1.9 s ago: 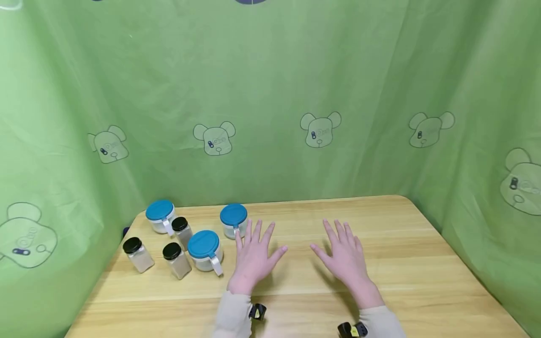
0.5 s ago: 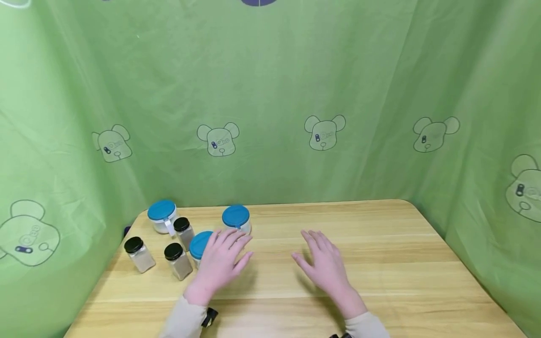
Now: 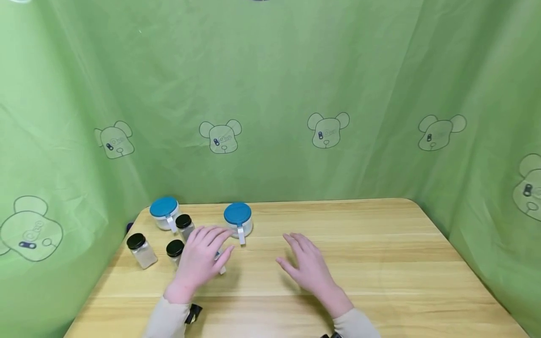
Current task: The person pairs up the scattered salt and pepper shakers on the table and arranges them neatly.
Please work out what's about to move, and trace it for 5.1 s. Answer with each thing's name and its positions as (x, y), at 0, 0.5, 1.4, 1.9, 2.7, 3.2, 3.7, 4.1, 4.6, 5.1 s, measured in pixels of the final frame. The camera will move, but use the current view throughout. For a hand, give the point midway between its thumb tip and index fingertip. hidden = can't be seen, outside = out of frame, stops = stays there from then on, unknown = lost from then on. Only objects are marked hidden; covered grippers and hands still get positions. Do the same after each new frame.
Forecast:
blue-lidded seasoning pot: (216, 257) (216, 257) (216, 257) (216, 257) (205, 244) (204, 244) (205, 243) stops
left hand: (247, 238) (227, 238) (194, 237) (196, 242) (195, 249) stops
right hand: (293, 245) (272, 246) (239, 246) (227, 244) (225, 240) (224, 240) (224, 240) (224, 240) stops

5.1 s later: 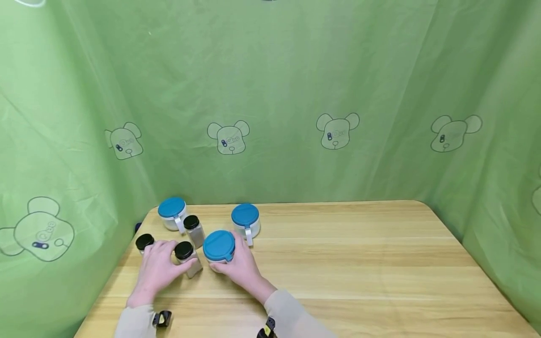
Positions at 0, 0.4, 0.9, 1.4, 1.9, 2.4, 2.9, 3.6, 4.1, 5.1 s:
blue-lidded seasoning pot: (220, 250) (226, 252) (232, 254) (239, 254) (247, 254) (258, 255) (270, 254) (286, 250) (298, 249) (319, 245)
black-capped glass shaker: (188, 259) (191, 259) (197, 259) (204, 261) (214, 263) (223, 265) (232, 266) (244, 259) (255, 255) (274, 249)
left hand: (203, 250) (206, 251) (212, 253) (220, 255) (229, 257) (240, 261) (248, 261) (262, 253) (271, 251) (290, 245)
right hand: (235, 244) (239, 246) (246, 248) (253, 247) (260, 248) (273, 249) (284, 248) (301, 244) (313, 244) (334, 240)

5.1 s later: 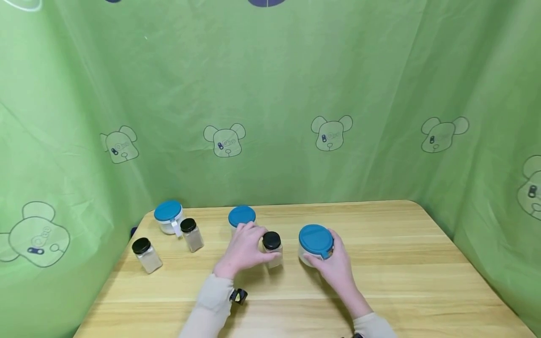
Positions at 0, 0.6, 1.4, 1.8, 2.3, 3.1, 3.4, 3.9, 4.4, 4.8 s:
blue-lidded seasoning pot: (315, 245) (326, 242) (341, 239) (350, 239) (362, 239) (376, 240) (381, 241) (389, 243) stops
black-capped glass shaker: (272, 250) (283, 247) (296, 242) (303, 241) (314, 242) (329, 242) (335, 242) (341, 242) (344, 242) (347, 242)
left hand: (288, 246) (297, 242) (312, 237) (319, 237) (329, 238) (345, 239) (351, 239) (357, 239) (359, 238) (362, 238)
right hand: (330, 240) (340, 237) (357, 233) (366, 232) (378, 233) (393, 234) (398, 235) (406, 237) (411, 238) (411, 237)

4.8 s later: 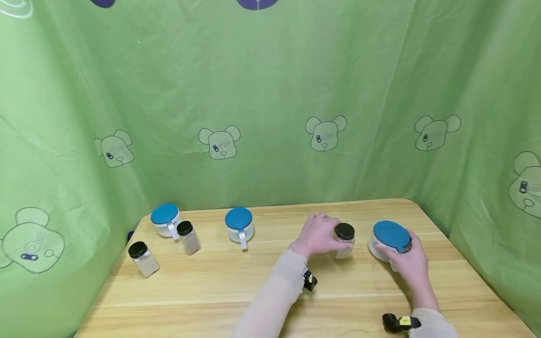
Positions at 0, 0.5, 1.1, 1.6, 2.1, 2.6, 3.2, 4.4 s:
black-capped glass shaker: (343, 241) (347, 241) (351, 243) (354, 243) (357, 242) stops
left hand: (358, 237) (361, 239) (366, 240) (369, 240) (372, 239) (375, 238) (375, 237) (361, 233)
right hand: (407, 235) (406, 235) (405, 236) (405, 236) (405, 236) (405, 236) (406, 235) (417, 219)

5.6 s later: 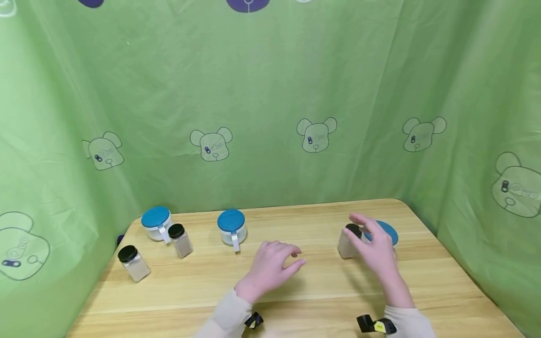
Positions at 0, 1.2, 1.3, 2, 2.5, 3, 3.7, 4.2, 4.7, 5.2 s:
left hand: (316, 256) (264, 232) (260, 230) (232, 219) (211, 217) (196, 219) (194, 226) (195, 234) stops
right hand: (359, 222) (315, 238) (311, 241) (278, 243) (261, 231) (248, 225) (247, 221) stops

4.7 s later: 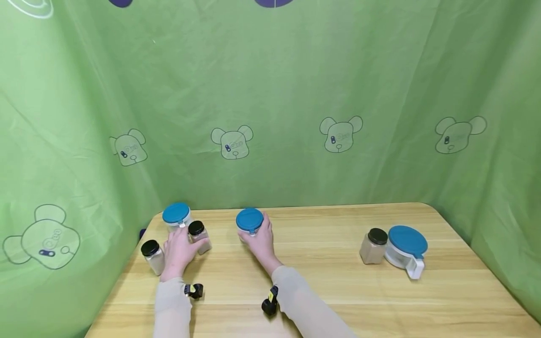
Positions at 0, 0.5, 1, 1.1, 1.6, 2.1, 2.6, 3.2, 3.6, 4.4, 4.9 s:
blue-lidded seasoning pot: (250, 225) (250, 225) (250, 225) (250, 225) (251, 226) (256, 229) (261, 231) (267, 232) (271, 232) (280, 234) (283, 236)
black-capped glass shaker: (200, 238) (200, 238) (200, 237) (200, 236) (199, 235) (202, 234) (206, 235) (216, 235) (224, 235) (234, 238) (240, 239)
left hand: (215, 233) (214, 234) (215, 233) (215, 234) (214, 231) (217, 229) (221, 228) (232, 229) (239, 230) (251, 232) (256, 233)
right hand: (266, 220) (265, 221) (265, 220) (265, 220) (265, 221) (270, 224) (275, 226) (281, 228) (286, 228) (295, 230) (298, 231)

